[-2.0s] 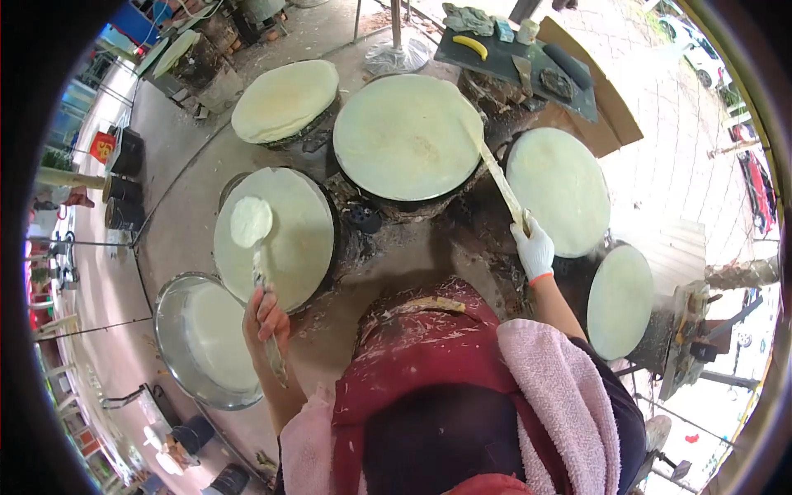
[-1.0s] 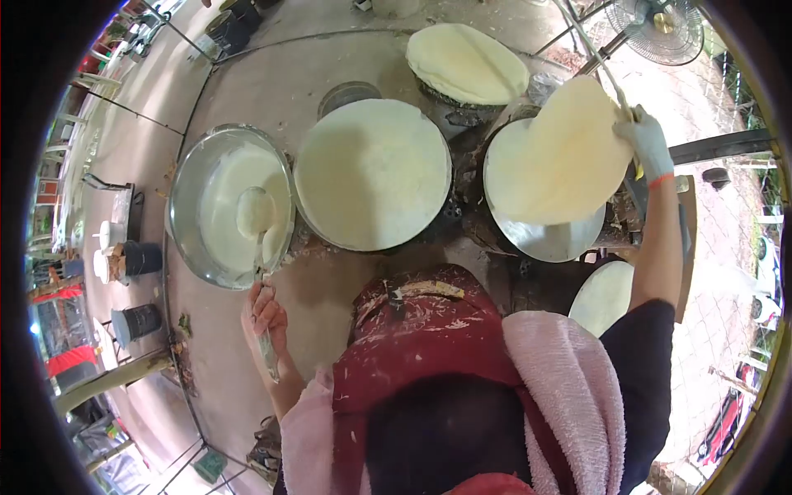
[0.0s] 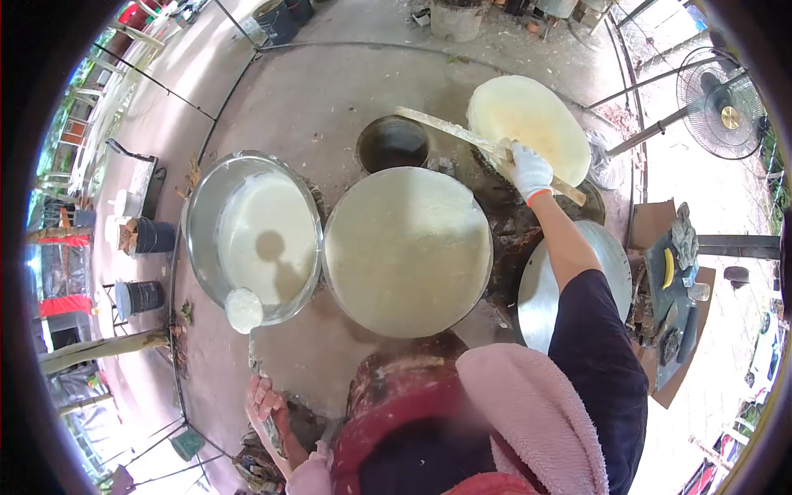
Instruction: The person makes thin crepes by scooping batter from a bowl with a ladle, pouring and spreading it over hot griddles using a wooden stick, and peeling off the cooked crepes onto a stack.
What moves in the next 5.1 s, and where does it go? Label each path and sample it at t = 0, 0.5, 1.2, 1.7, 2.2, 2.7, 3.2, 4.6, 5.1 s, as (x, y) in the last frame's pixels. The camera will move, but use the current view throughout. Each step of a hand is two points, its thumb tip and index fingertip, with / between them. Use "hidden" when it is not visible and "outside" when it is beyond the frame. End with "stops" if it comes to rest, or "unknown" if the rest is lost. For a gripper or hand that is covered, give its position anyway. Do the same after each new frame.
metal ladle: (252, 349) (259, 296) (280, 299) (213, 359) (154, 290) (432, 383) (627, 347) (531, 292) (522, 316)
long wooden stick: (485, 146) (411, 229) (318, 324) (288, 371) (375, 352) (522, 401) (626, 363) (618, 325) (602, 325)
left hand: (250, 381)/(251, 392) (260, 313)/(261, 313) (277, 312)/(282, 320) (210, 359)/(208, 374) (164, 302)/(174, 311) (413, 371)/(402, 388) (626, 352)/(616, 360) (525, 318)/(519, 325) (517, 339)/(514, 346)
right hand: (519, 161)/(517, 150) (450, 295)/(464, 270) (339, 393)/(354, 379) (328, 429)/(334, 411) (371, 419)/(386, 404) (481, 443)/(495, 434) (590, 402)/(602, 395) (606, 359)/(601, 350) (608, 353)/(603, 343)

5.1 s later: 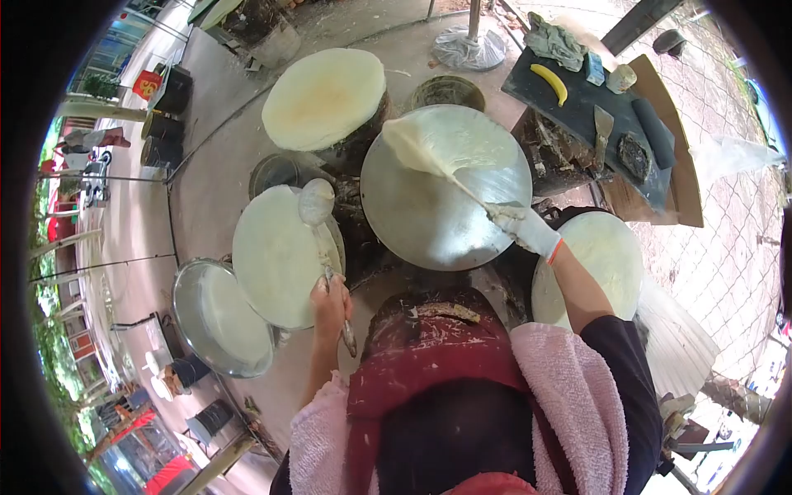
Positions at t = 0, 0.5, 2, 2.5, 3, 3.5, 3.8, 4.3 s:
metal ladle: (324, 254) (326, 262) (284, 266) (300, 302) (348, 315) (361, 307) (365, 304) (380, 300)
long wooden stick: (470, 196) (458, 194) (389, 245) (447, 243) (499, 228) (507, 164) (508, 199) (511, 251)
left hand: (335, 275)/(343, 281) (336, 278)/(343, 289) (297, 302)/(301, 307) (312, 324)/(320, 328) (362, 336)/(368, 339) (375, 332)/(381, 334) (378, 326)/(385, 330) (393, 319)/(399, 323)
right hand: (501, 218)/(494, 212) (514, 209)/(504, 201) (389, 269)/(395, 268) (453, 293)/(463, 295) (512, 273)/(519, 277) (525, 201)/(545, 184) (519, 255)/(532, 236) (526, 288)/(520, 276)

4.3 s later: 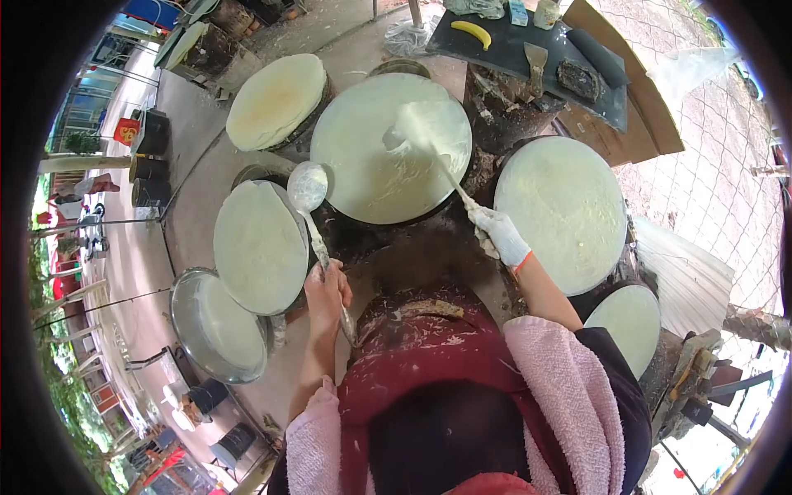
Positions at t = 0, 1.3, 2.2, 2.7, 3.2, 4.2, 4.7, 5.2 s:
metal ladle: (317, 241) (305, 234) (195, 360) (183, 356) (181, 312) (233, 240) (191, 299) (194, 323)
long wooden stick: (452, 182) (443, 189) (238, 199) (159, 165) (209, 151) (272, 216) (269, 238) (248, 261)
thin round crepe: (260, 246) (260, 246) (262, 248) (224, 206) (243, 98) (277, 102) stops
left hand: (331, 258)/(341, 264) (301, 244)/(304, 253) (197, 371)/(200, 369) (185, 367)/(191, 364) (184, 330)/(191, 324) (244, 261)/(236, 261) (205, 318)/(209, 321) (204, 335)/(209, 337)
right hand: (476, 214)/(470, 207) (442, 230)/(445, 218) (259, 225)/(265, 195) (170, 183)/(175, 166) (220, 131)/(217, 130) (301, 247)/(301, 223) (274, 270)/(285, 256) (263, 275)/(267, 270)

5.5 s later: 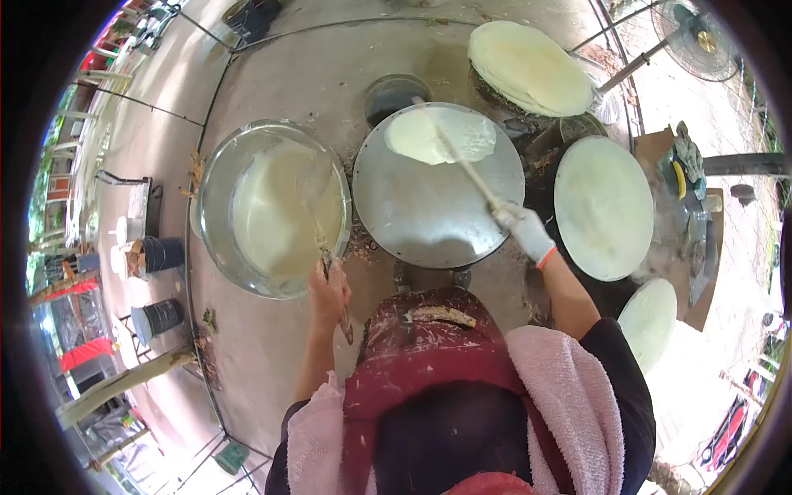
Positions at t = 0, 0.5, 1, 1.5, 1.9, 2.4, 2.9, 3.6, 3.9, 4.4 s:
metal ladle: (321, 238) (341, 244) (338, 233) (377, 280) (300, 285) (270, 303) (329, 315) (357, 315) (349, 315) (347, 316)
long wooden stick: (474, 177) (454, 196) (464, 200) (465, 237) (382, 236) (420, 265) (452, 266) (513, 226) (499, 168) (521, 168)
left hand: (337, 261)/(341, 267) (350, 274)/(354, 275) (346, 252)/(340, 253) (372, 319)/(368, 320) (314, 311)/(314, 317) (289, 326)/(293, 330) (346, 333)/(351, 338) (376, 333)/(379, 339) (371, 336)/(373, 342) (369, 337)/(373, 342)
right hand: (494, 214)/(488, 210) (496, 216)/(487, 208) (516, 207)/(506, 198) (518, 254)/(508, 240) (387, 274)/(388, 275) (419, 289)/(424, 288) (482, 295)/(490, 295) (527, 261)/(527, 259) (529, 212)/(539, 192) (531, 232)/(537, 212)

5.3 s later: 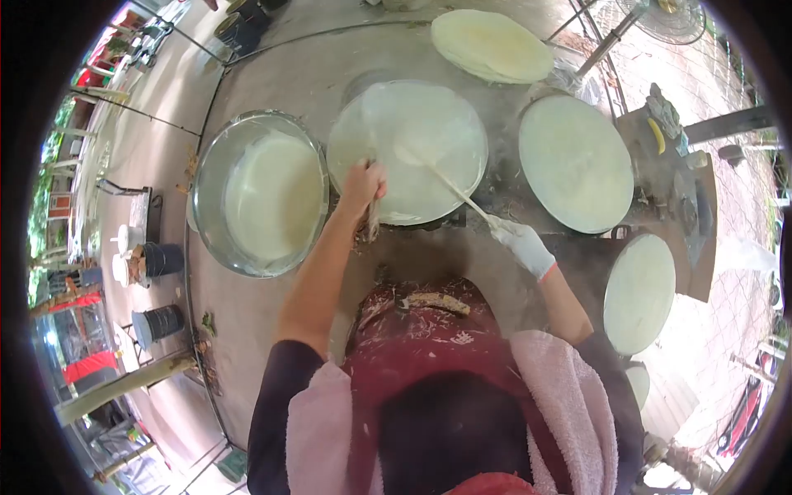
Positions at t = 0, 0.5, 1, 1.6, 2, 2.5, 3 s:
metal ladle: (372, 155) (373, 198) (320, 210) (263, 237) (278, 226) (255, 303) (169, 254)
long wooden stick: (460, 196) (438, 209) (410, 232) (344, 223) (333, 256) (295, 327) (350, 338)
left hand: (381, 168)/(379, 179) (389, 205)/(384, 208) (302, 232)/(306, 233) (255, 243)/(255, 244) (272, 232)/(272, 231) (250, 300)/(248, 310) (166, 256)/(176, 262)
right hand: (497, 230)/(494, 218) (443, 253)/(441, 244) (462, 250)/(465, 235) (364, 286)/(381, 271) (329, 320)/(348, 309) (308, 382)/(317, 369) (335, 393)/(351, 380)

